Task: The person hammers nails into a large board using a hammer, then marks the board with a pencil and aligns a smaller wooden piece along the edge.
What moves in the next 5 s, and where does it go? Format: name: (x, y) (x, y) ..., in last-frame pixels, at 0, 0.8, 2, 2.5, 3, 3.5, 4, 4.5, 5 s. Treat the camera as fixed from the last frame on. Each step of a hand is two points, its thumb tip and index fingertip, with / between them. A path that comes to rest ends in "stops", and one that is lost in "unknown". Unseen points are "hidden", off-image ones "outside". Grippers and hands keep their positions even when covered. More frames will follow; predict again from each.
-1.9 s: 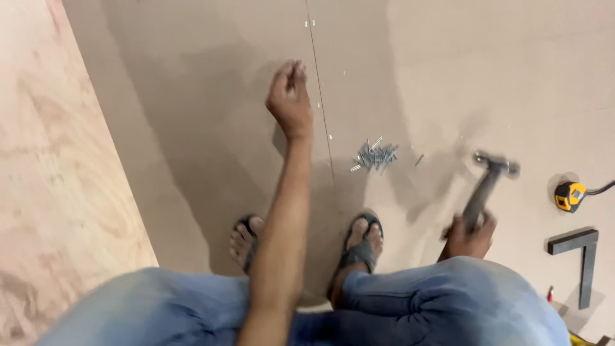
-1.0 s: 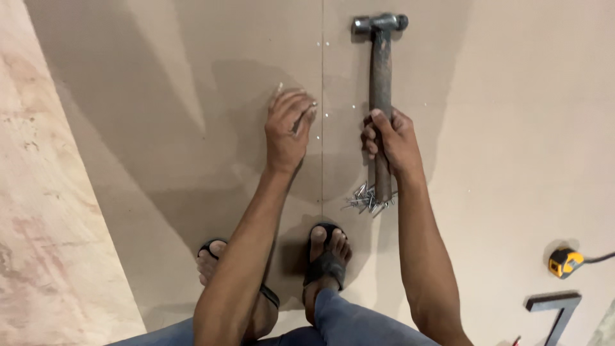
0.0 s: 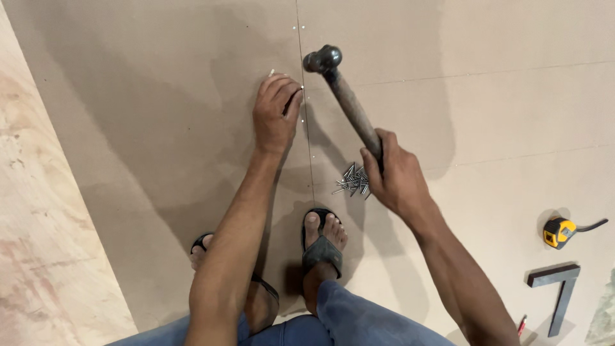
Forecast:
ball-peen hammer: (353, 111) (349, 112) (340, 115) (337, 119) (350, 110) (373, 137) (339, 131) (342, 112) (342, 119)
left hand: (301, 93)/(299, 87) (301, 93)/(297, 86) (291, 141)/(291, 116) (291, 141)/(288, 116) (288, 137)/(288, 113) (289, 145)/(290, 119) (291, 144)/(292, 120) (290, 138)/(291, 112) (289, 143)/(289, 118)
right hand: (365, 154)/(377, 135) (358, 153)/(369, 140) (348, 150)/(361, 144) (353, 157)/(364, 145) (358, 160)/(369, 146) (365, 163)/(378, 150) (357, 157)/(368, 146) (355, 154)/(364, 140) (349, 155)/(360, 145)

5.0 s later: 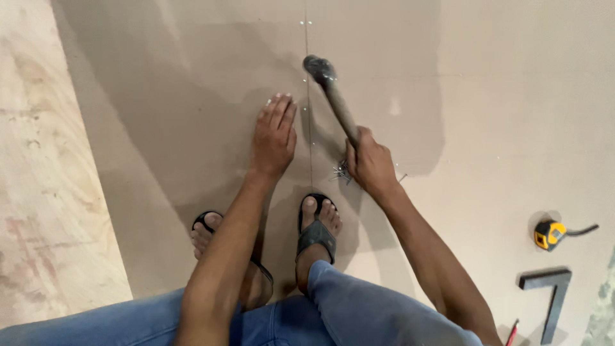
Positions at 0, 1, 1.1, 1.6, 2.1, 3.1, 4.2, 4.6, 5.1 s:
ball-peen hammer: (341, 112) (380, 118) (386, 117) (394, 96) (394, 92) (387, 70) (366, 0) outside outside
left hand: (291, 131)/(293, 108) (312, 112)/(307, 82) (312, 115)/(307, 85) (357, 161)/(361, 157) (349, 177)/(349, 169) (343, 115)/(346, 109) outside outside outside
right hand: (346, 146)/(358, 137) (368, 139)/(373, 143) (376, 132)/(379, 138) (388, 93)/(386, 107) (388, 94)/(384, 107) (375, 68)/(374, 82) (355, 0)/(357, 19) outside outside

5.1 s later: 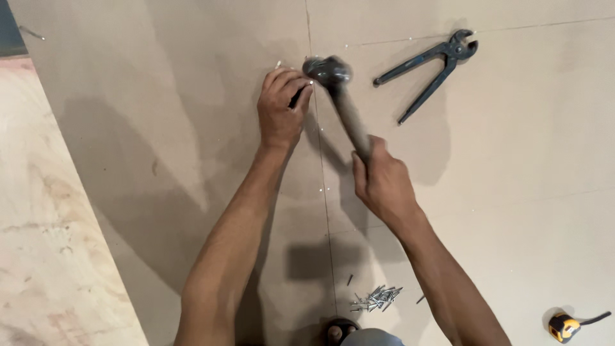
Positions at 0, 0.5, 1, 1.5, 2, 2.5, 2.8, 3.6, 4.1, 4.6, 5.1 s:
ball-peen hammer: (353, 125) (344, 113) (387, 127) (338, 118) (355, 122) (346, 112) (374, 174) (373, 189) (363, 136) (340, 127) (354, 150)
left hand: (308, 93)/(304, 86) (277, 95)/(280, 66) (292, 140)/(285, 115) (292, 141)/(288, 113) (293, 140)/(288, 115) (297, 139)/(288, 111) (312, 143)/(304, 121) (354, 309)/(361, 299) (289, 158)/(287, 150) stops
right hand: (355, 157)/(368, 145) (354, 153)/(366, 143) (361, 159)/(376, 142) (353, 150)/(367, 136) (354, 149)/(367, 137) (356, 144)/(368, 138) (367, 174)/(370, 175) (364, 190)/(375, 184) (359, 163)/(375, 137) (347, 159)/(354, 131) (350, 155)/(362, 125)

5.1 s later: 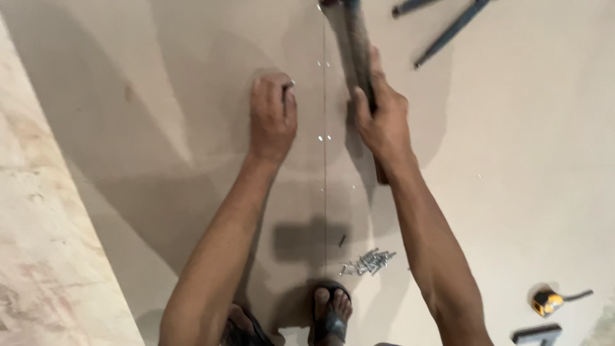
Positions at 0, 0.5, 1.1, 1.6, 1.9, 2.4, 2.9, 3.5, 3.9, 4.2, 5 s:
ball-peen hammer: (365, 77) (375, 39) outside outside outside outside outside outside outside outside outside
steel nail: (291, 84) (285, 56) (277, 19) outside outside outside outside outside outside outside outside
dark metal pincers: (447, 14) outside outside stops
left hand: (290, 89)/(288, 80) (267, 35)/(258, 23) (275, 22)/(268, 14) outside outside outside outside outside outside outside outside
right hand: (359, 86)/(379, 42) (368, 68)/(392, 35) outside outside outside outside outside outside outside outside outside

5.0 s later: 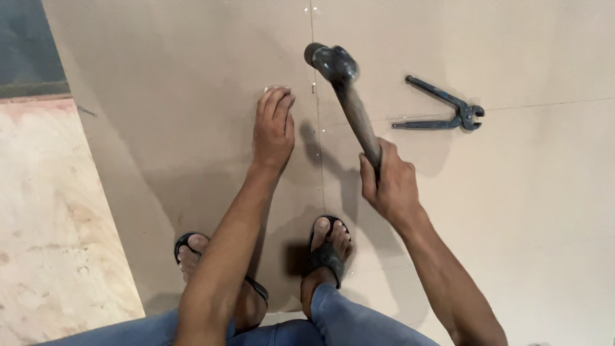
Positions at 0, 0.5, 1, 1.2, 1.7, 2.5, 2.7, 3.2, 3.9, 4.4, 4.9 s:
ball-peen hammer: (357, 120) (391, 137) (375, 132) (346, 113) (385, 118) (362, 128) (345, 115) (350, 126) (351, 116) (347, 122) (353, 128)
left hand: (287, 111)/(292, 97) (289, 118)/(293, 101) (288, 119)/(291, 101) (289, 120)/(294, 100) (288, 122)/(294, 103) (288, 131)/(292, 110) stops
right hand: (367, 161)/(379, 146) (375, 169)/(382, 161) (364, 162)/(376, 151) (355, 154)/(366, 143) (375, 154)/(390, 141) (360, 155)/(371, 141) (354, 153)/(365, 142) (351, 157)/(363, 143) (353, 154)/(364, 142) (349, 154)/(362, 144) (352, 164)/(365, 137)

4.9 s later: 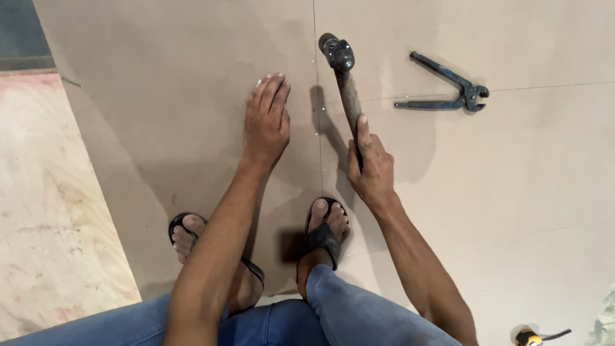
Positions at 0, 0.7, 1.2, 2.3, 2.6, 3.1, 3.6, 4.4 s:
ball-peen hammer: (351, 106) (341, 104) (350, 111) (360, 90) (360, 90) (360, 90) (361, 94) (376, 126)
slightly bent nail: (72, 82) (72, 82) (72, 82) (65, 71) (145, 99) (255, 137) (344, 168) (344, 168)
left hand: (281, 108)/(286, 84) (280, 105)/(286, 81) (316, 90)/(310, 52) (101, 71)/(36, 71) (199, 73)/(157, 45) (319, 158)/(322, 139) (317, 142)/(320, 104) (310, 130)/(304, 96)
right hand: (349, 144)/(364, 115) (347, 141)/(351, 105) (346, 131)/(366, 92) (233, 39)/outside (252, 34)/outside (270, 59)/(265, 27) (359, 43)/(371, 14) (366, 133)/(377, 101)

